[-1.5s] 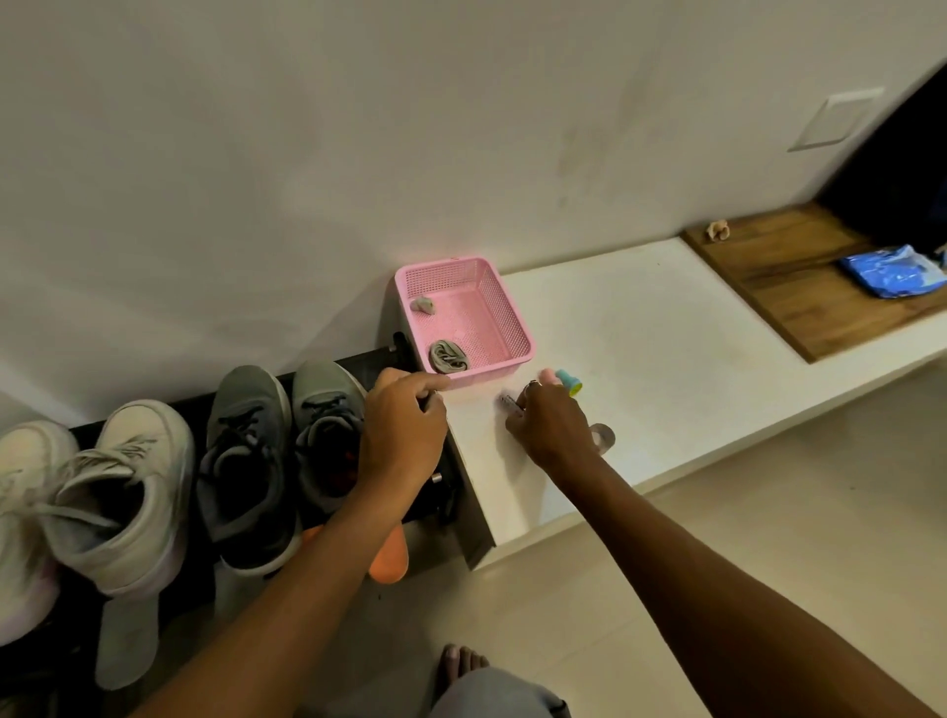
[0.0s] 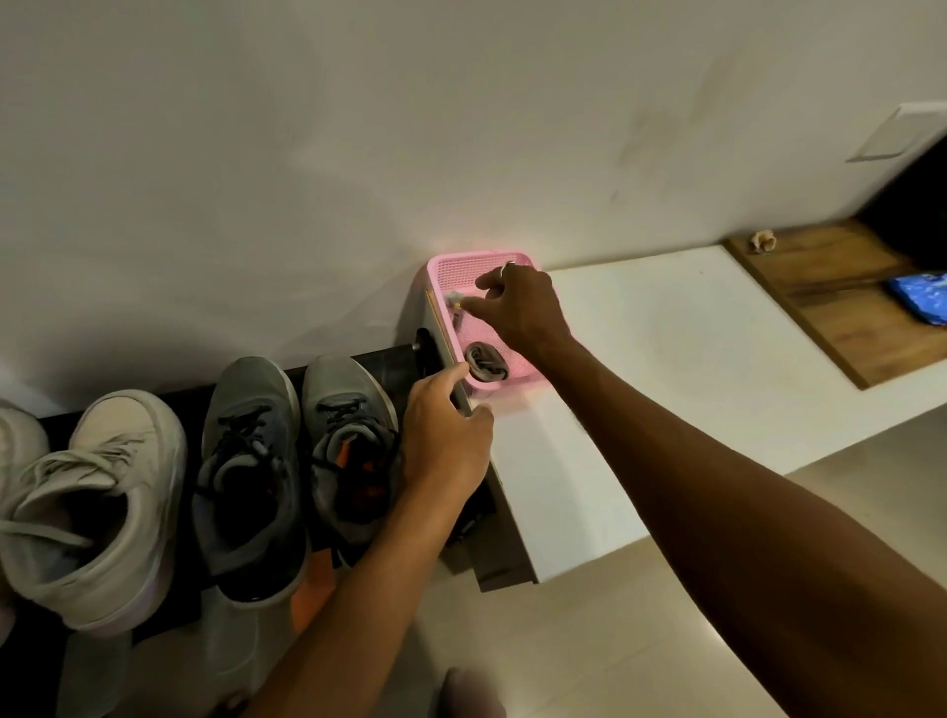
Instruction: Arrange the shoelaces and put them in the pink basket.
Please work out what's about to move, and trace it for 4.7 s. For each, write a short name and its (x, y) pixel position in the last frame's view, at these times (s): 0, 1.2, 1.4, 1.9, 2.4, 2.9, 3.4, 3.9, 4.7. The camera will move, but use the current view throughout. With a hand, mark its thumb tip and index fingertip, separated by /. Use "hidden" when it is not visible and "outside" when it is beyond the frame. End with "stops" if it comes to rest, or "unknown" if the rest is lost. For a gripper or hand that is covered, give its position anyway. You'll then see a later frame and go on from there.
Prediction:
small gray battery: hidden hidden (571, 361) (532, 351) (498, 341) (468, 333) stops
small peach-pink spool: (591, 395) (591, 395) (591, 395) (591, 395) (591, 395) (591, 395) (595, 392) (599, 389) (547, 342)
left hand: (485, 398)/(469, 355) (491, 413)/(473, 366) (494, 414)/(477, 369) (499, 426)/(483, 375) (496, 423)/(477, 371) (492, 426)/(473, 368) (494, 425)/(476, 369) (496, 423)/(476, 368) (488, 423)/(470, 366)
right hand: (462, 296)/(482, 281) (590, 407)/(596, 419) (587, 347)/(568, 365) (455, 319)/(465, 314) (458, 326)/(467, 314) (545, 302)/(551, 299) (592, 383)/(603, 375) (585, 388)/(589, 374) (509, 303)/(510, 292)

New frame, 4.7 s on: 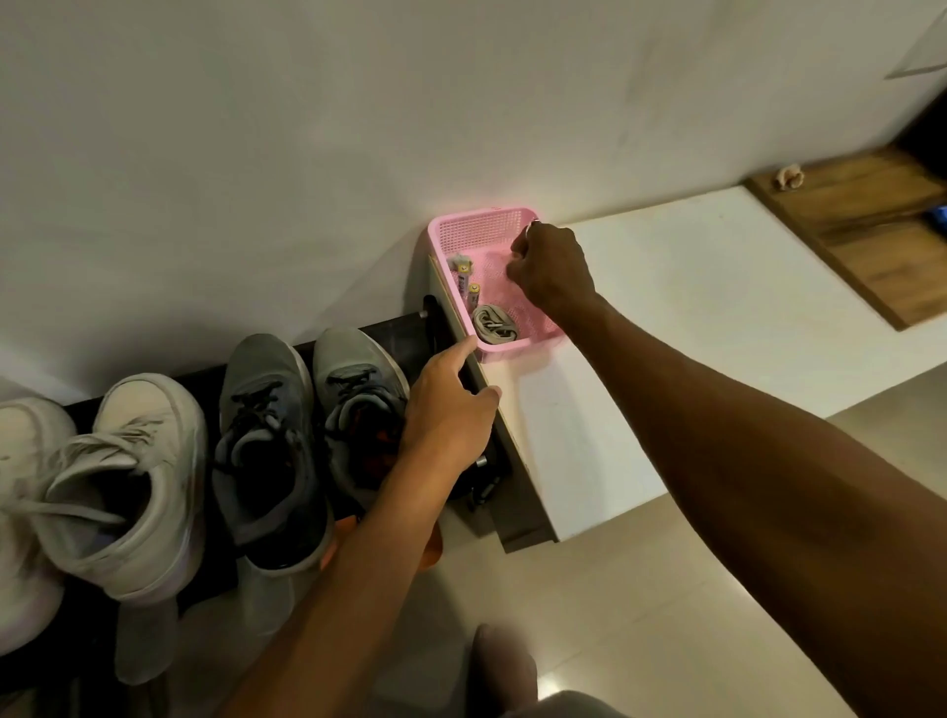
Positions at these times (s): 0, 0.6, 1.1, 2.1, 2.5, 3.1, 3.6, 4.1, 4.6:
small peach-pink spool: (556, 299) (515, 266) stops
small teal spool: (628, 351) (628, 351) (628, 341) (553, 307) (528, 295) stops
small round silver container: (663, 424) (663, 424) (663, 424) (663, 424) (663, 424) (666, 403) (669, 386) hidden hidden
right hand: (516, 263)/(517, 251) (585, 240)/(591, 231) (623, 353)/(638, 360) (532, 288)/(541, 277) (532, 282)/(546, 259) (635, 388)/(655, 375) (649, 384)/(647, 367) (541, 301)/(551, 278) (533, 313)/(545, 286)

